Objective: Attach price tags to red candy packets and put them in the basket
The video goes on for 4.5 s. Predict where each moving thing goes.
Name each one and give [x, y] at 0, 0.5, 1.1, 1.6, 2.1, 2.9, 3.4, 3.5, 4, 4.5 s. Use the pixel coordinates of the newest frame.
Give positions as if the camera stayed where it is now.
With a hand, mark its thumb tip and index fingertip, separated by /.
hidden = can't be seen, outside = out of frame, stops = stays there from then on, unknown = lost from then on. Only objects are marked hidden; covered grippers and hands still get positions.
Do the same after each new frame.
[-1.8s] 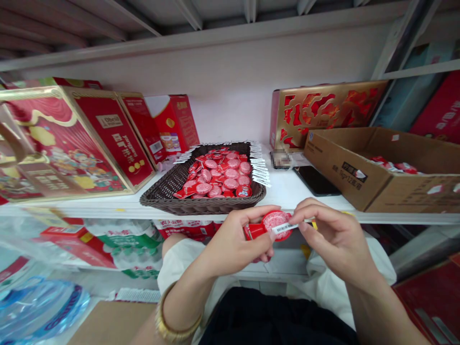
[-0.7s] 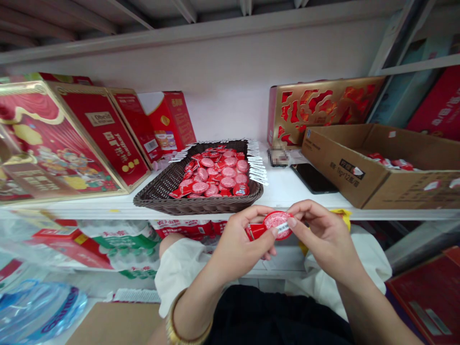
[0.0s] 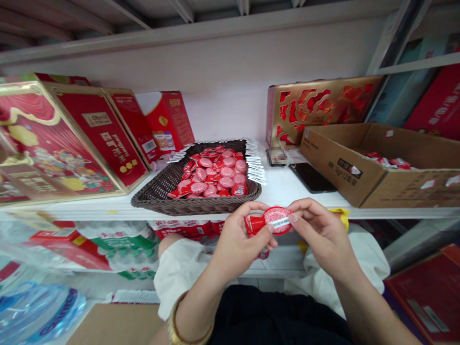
red candy packet: [271, 221] [277, 220] [395, 155] hidden hidden hidden hidden hidden hidden hidden
red candy packet: hidden hidden hidden hidden hidden [227, 169] [266, 206] [269, 209] [273, 213] [273, 213]
white barcode price tag: hidden hidden hidden hidden [256, 180] [272, 176] [286, 204] [282, 213] stops
left hand: [277, 226]/[270, 212] [284, 224]/[274, 210] [394, 156]/[386, 124] [230, 171]/[233, 165] [223, 186]/[232, 187] [242, 178]/[235, 168] [277, 225]/[276, 185] [281, 233]/[279, 189] [285, 219]/[290, 204] [285, 218]/[281, 208]
right hand: [290, 215]/[287, 215] [292, 216]/[293, 213] [400, 137]/[432, 120] [283, 179]/[283, 181] [262, 184]/[262, 185] [281, 183]/[280, 183] [301, 204]/[297, 208] [297, 210]/[291, 216] [292, 208]/[286, 198] [289, 204]/[288, 207]

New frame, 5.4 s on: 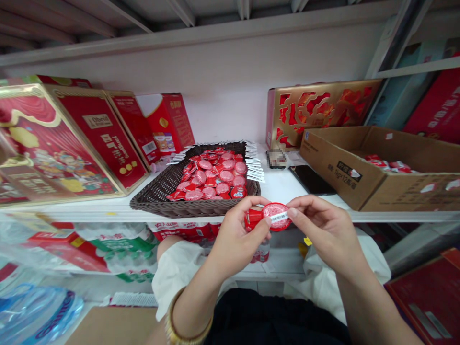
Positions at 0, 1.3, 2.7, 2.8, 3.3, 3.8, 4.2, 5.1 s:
red candy packet: [270, 218] [386, 158] hidden hidden hidden hidden hidden hidden
red candy packet: hidden hidden [237, 175] [236, 171] [259, 209] [273, 231] stops
white barcode price tag: hidden hidden [257, 176] [262, 175] [292, 192] [280, 219] [275, 226] [282, 231]
left hand: [277, 219]/[270, 208] [373, 167]/[378, 141] [235, 187]/[241, 171] [231, 178]/[239, 167] [250, 213]/[262, 193] [265, 224]/[281, 226] [253, 220]/[276, 225] [287, 232]/[286, 222]
right hand: [288, 210]/[286, 212] [414, 140]/[430, 125] [269, 181]/[264, 181] [274, 180]/[269, 179] [298, 197]/[296, 194] [296, 216]/[285, 215] [293, 229]/[281, 226] [287, 223]/[285, 218]

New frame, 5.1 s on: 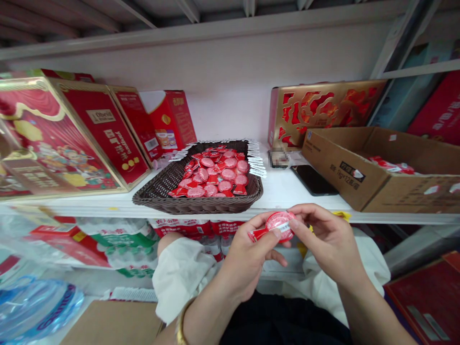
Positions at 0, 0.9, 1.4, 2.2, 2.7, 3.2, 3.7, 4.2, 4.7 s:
red candy packet: hidden hidden hidden hidden hidden hidden [240, 186] [237, 175] [261, 192]
white barcode price tag: hidden hidden hidden hidden hidden [258, 174] [256, 172] [270, 172] [276, 190]
left hand: [289, 230]/[288, 221] [284, 224]/[279, 221] [281, 222]/[278, 218] [411, 153]/[402, 146] [247, 170]/[247, 169] [242, 194]/[248, 192] [238, 191]/[236, 194] [225, 175]/[234, 172] [250, 187]/[256, 185]

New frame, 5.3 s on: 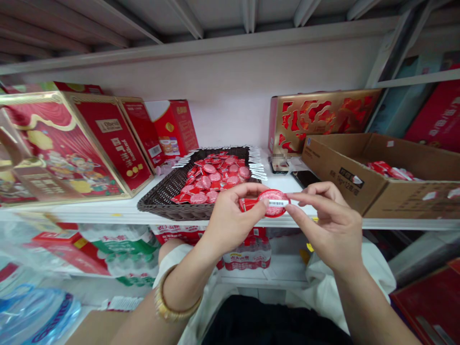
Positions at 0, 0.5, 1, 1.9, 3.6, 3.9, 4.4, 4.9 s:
red candy packet: [267, 203] [275, 218] [278, 223] [335, 201] hidden hidden hidden hidden
red candy packet: hidden hidden hidden hidden [236, 176] [232, 177] [270, 214] [273, 220]
white barcode price tag: [277, 203] [283, 218] [285, 222] [338, 199] hidden hidden hidden hidden
white barcode price tag: hidden hidden hidden hidden [258, 177] [263, 174] [287, 202] [281, 215]
left hand: [272, 203]/[271, 194] [279, 217]/[279, 207] [283, 222]/[282, 210] [319, 214]/[313, 193] [233, 184]/[237, 175] [233, 184]/[239, 178] [281, 223]/[279, 199] [284, 215]/[281, 207]
right hand: [289, 207]/[288, 195] [291, 214]/[287, 211] [295, 216]/[291, 217] [348, 197]/[345, 193] [265, 179]/[264, 179] [271, 178]/[269, 175] [299, 209]/[298, 205] [291, 222]/[289, 217]

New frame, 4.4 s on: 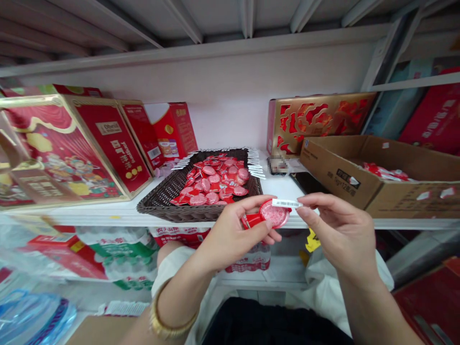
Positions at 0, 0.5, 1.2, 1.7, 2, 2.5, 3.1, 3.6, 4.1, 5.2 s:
dark wicker basket: [206, 186] [206, 186] [206, 186] [206, 186] [206, 186] [206, 186] [206, 186] [205, 185] [196, 188] [199, 187]
red candy packet: [269, 215] [272, 221] [273, 226] [274, 226] [274, 227] [300, 220] hidden hidden hidden hidden
red candy packet: hidden hidden hidden hidden hidden hidden hidden hidden [226, 198] [234, 188]
white barcode price tag: [285, 203] [279, 216] [279, 222] [280, 222] [279, 222] [306, 216] hidden hidden hidden hidden
white barcode price tag: hidden hidden hidden hidden hidden hidden hidden hidden [247, 187] [270, 190]
left hand: [279, 223]/[277, 199] [282, 215]/[280, 208] [278, 219]/[280, 214] [279, 221]/[281, 216] [278, 221]/[282, 216] [300, 228]/[294, 214] [335, 180]/[341, 169] [261, 202]/[246, 211] [228, 199]/[217, 215] [243, 185]/[248, 187]
right hand: [297, 210]/[296, 205] [289, 222]/[288, 218] [288, 220]/[286, 218] [289, 220]/[286, 217] [290, 220]/[286, 219] [315, 218]/[314, 212] [419, 153]/[431, 140] [287, 181]/[285, 180] [252, 193]/[253, 192] [282, 197]/[278, 196]

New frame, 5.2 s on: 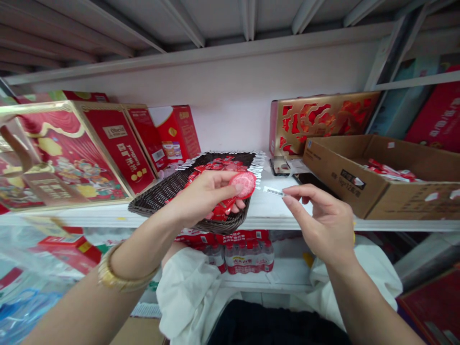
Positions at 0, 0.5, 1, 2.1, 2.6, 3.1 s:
red candy packet: [238, 190] [266, 213] [277, 217] [295, 219] [301, 218] [396, 152]
white barcode price tag: [274, 192] [274, 213] [288, 218] [304, 219] [306, 220] hidden
left hand: [246, 187]/[251, 189] [272, 210]/[291, 204] [289, 225]/[292, 211] [300, 220]/[291, 215] [304, 223]/[295, 215] [397, 168]/[377, 140]
right hand: [286, 199]/[281, 198] [289, 212]/[281, 213] [292, 214]/[290, 203] [319, 212]/[309, 213] [318, 216]/[313, 212] [424, 143]/[428, 144]

